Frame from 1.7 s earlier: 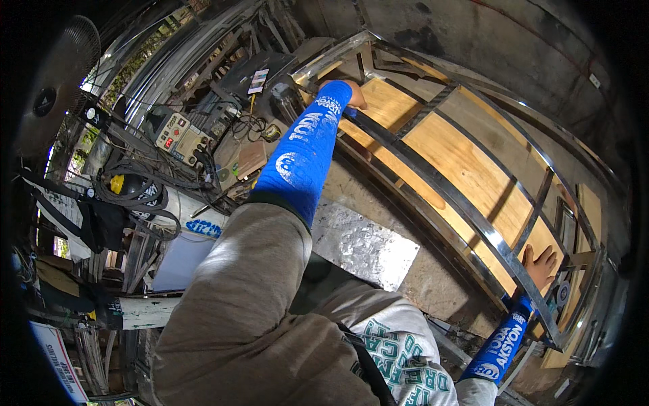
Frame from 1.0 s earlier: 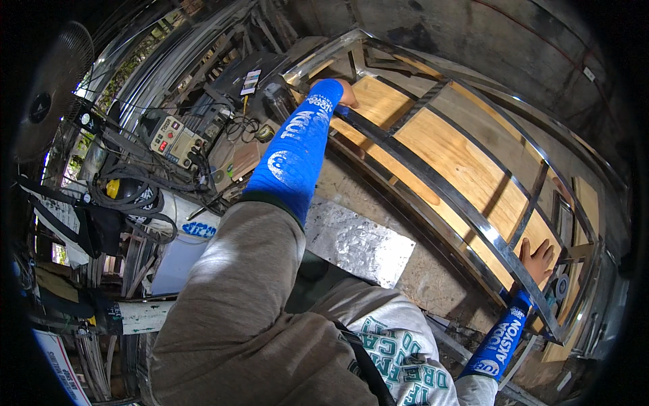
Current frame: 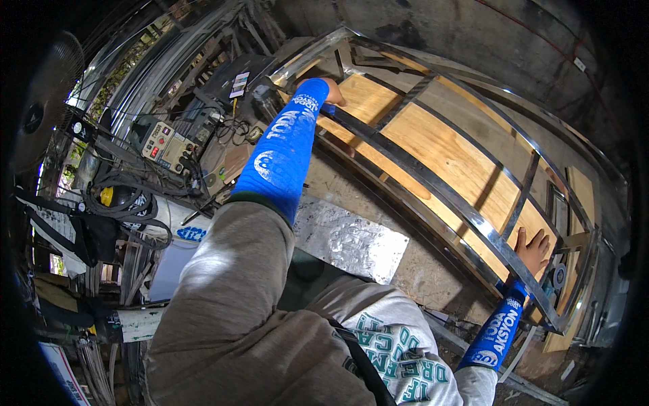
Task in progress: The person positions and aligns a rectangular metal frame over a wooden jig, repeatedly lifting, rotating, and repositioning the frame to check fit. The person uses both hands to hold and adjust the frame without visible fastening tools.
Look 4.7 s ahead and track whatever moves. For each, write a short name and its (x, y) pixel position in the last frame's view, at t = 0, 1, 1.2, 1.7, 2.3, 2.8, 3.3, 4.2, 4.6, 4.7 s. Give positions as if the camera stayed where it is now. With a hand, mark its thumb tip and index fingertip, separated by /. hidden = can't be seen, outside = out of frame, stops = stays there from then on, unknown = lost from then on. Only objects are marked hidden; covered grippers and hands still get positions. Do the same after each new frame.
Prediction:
rectangular steel frame with plywood shelves: (442, 155) (455, 171) (456, 172) (448, 167) (456, 168) stops
left hand: (347, 106)/(327, 102) (335, 99)/(315, 98) (336, 100)/(316, 99) (337, 100)/(317, 100) (339, 101)/(318, 99) (323, 104)/(316, 97) (319, 99)/(316, 96) (325, 101)/(317, 97) (330, 100)/(317, 96) (331, 99)/(318, 96)

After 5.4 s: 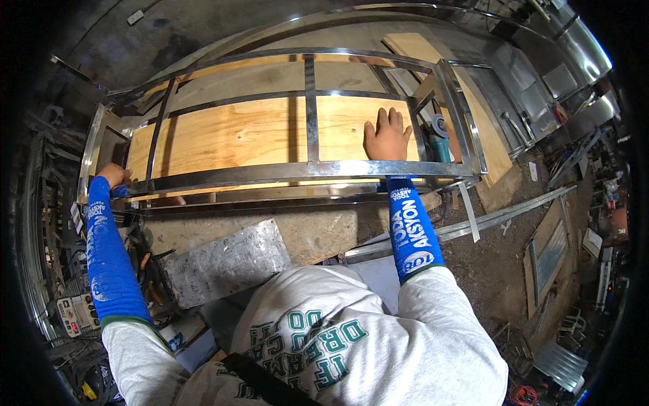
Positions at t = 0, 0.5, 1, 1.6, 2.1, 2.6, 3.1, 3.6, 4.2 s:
rectangular steel frame with plywood shelves: (259, 130) (260, 131) (258, 133) (239, 137) (236, 136) (237, 133) (215, 169) (215, 184) (217, 188)
left hand: (128, 174)/(123, 178) (130, 171)/(122, 179) (126, 171)/(124, 176) (142, 104)/(156, 124) (193, 89)/(187, 102) (199, 89)/(195, 93) (172, 125)/(169, 135) (161, 160)/(158, 170) (154, 180)/(159, 186)
right hand: (369, 124)/(385, 110) (370, 123)/(385, 111) (374, 121)/(380, 114) (331, 125)/(335, 116) (308, 82)/(317, 98) (316, 85)/(326, 99) (318, 131)/(330, 144) (363, 148)/(334, 171) (290, 138)/(318, 107)

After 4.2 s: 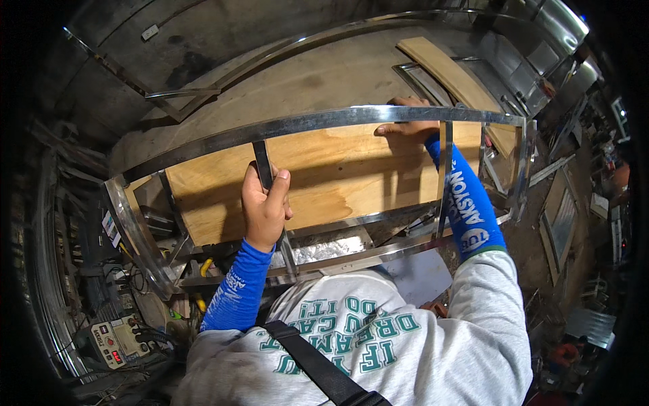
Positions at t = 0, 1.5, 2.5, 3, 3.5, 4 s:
rectangular steel frame with plywood shelves: (335, 175) (348, 175) (346, 157) (346, 159) (338, 163) (328, 163)
left hand: (279, 167)/(278, 175) (342, 117)/(334, 115) (348, 119)/(338, 115) (346, 119)/(338, 115) (320, 105)/(309, 99) (289, 132)/(287, 122)
right hand: (378, 132)/(391, 107) (381, 113)/(390, 109) (399, 107)/(398, 109) stops

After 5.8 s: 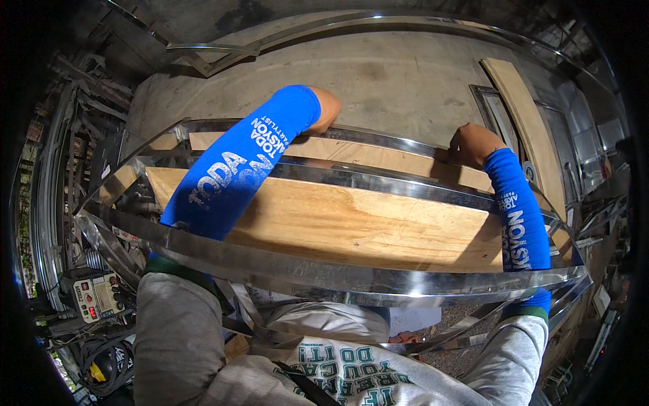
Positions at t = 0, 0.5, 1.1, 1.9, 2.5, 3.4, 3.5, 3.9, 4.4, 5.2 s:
rectangular steel frame with plywood shelves: (343, 223) (352, 226) (352, 221) (356, 223) (355, 225) (369, 220) (373, 217) (389, 227) (398, 238) (412, 230)
left hand: (309, 123)/(322, 122) (323, 103)/(314, 101) (333, 103)/(318, 107) (332, 99)/(318, 100) (334, 102)/(321, 101) outside/(196, 398) (171, 396)/(187, 359) (405, 155)/(393, 135) (408, 150)/(399, 136) (409, 149)/(399, 136)
right hand: (453, 154)/(461, 152) (454, 156)/(462, 154) (467, 152)/(465, 150) (467, 150)/(468, 148) (469, 149)/(467, 147) (458, 157)/(465, 149) (462, 158)/(468, 149) (461, 156)/(460, 143) (462, 164)/(465, 151) (517, 258)/(526, 241)

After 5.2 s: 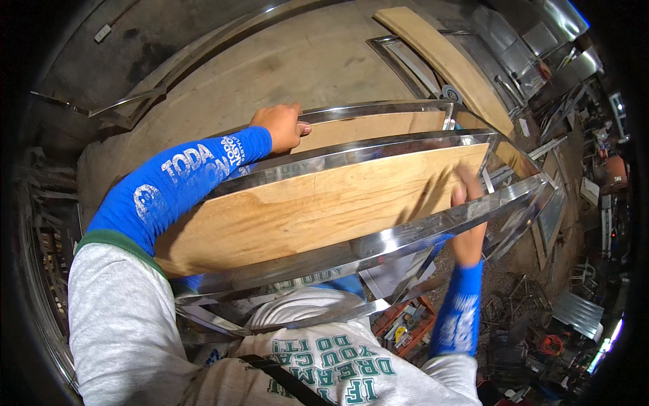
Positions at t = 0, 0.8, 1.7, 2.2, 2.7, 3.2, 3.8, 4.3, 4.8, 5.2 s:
rectangular steel frame with plywood shelves: (340, 203) (333, 200) (345, 190) (369, 172) (323, 173) (285, 185) (252, 208) (234, 211) (206, 221) (217, 221)
left hand: (306, 128)/(294, 119) (316, 126)/(297, 117) (312, 125)/(293, 116) (290, 102)/(278, 93) (289, 127)/(282, 110) (286, 123)/(278, 107) (211, 98)/(188, 96) (126, 275)/(127, 270) (202, 237)/(207, 233) (194, 223)/(191, 230)
right hand: (456, 191)/(461, 169) (411, 262)/(404, 273) (390, 257)/(398, 267) (368, 238)/(374, 233) (371, 242)/(378, 236) (373, 237)/(384, 233) (386, 216)/(393, 220) (415, 172)/(406, 182) (407, 169)/(413, 189) (393, 158)/(399, 177)

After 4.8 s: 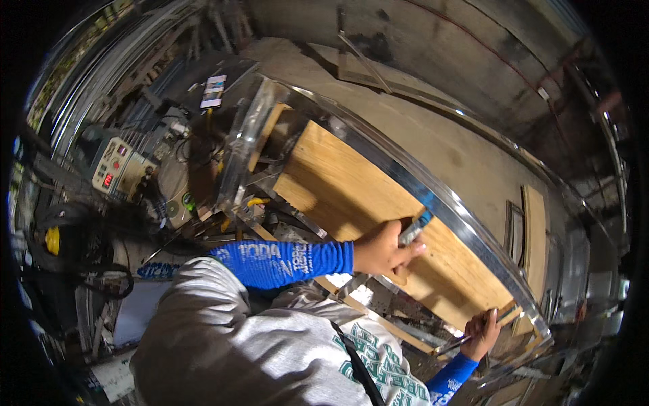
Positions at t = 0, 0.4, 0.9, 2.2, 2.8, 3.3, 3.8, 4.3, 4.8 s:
rectangular steel frame with plywood shelves: (393, 228) (403, 238) (405, 239) (442, 246) (443, 248) (445, 246) stops
left hand: (426, 249)/(417, 246) (427, 237)/(411, 233) (434, 214)/(421, 200) (432, 155)/(418, 140) (434, 157)/(416, 142) (431, 151)/(417, 140) (426, 142)/(411, 133) (425, 137)/(411, 125) (428, 138)/(412, 126)
right hand: (495, 309)/(487, 320) (495, 299)/(486, 309) (476, 309)/(477, 310) (478, 293)/(478, 290) (481, 288)/(483, 291) (480, 284)/(480, 290) (479, 284)/(478, 286) stops

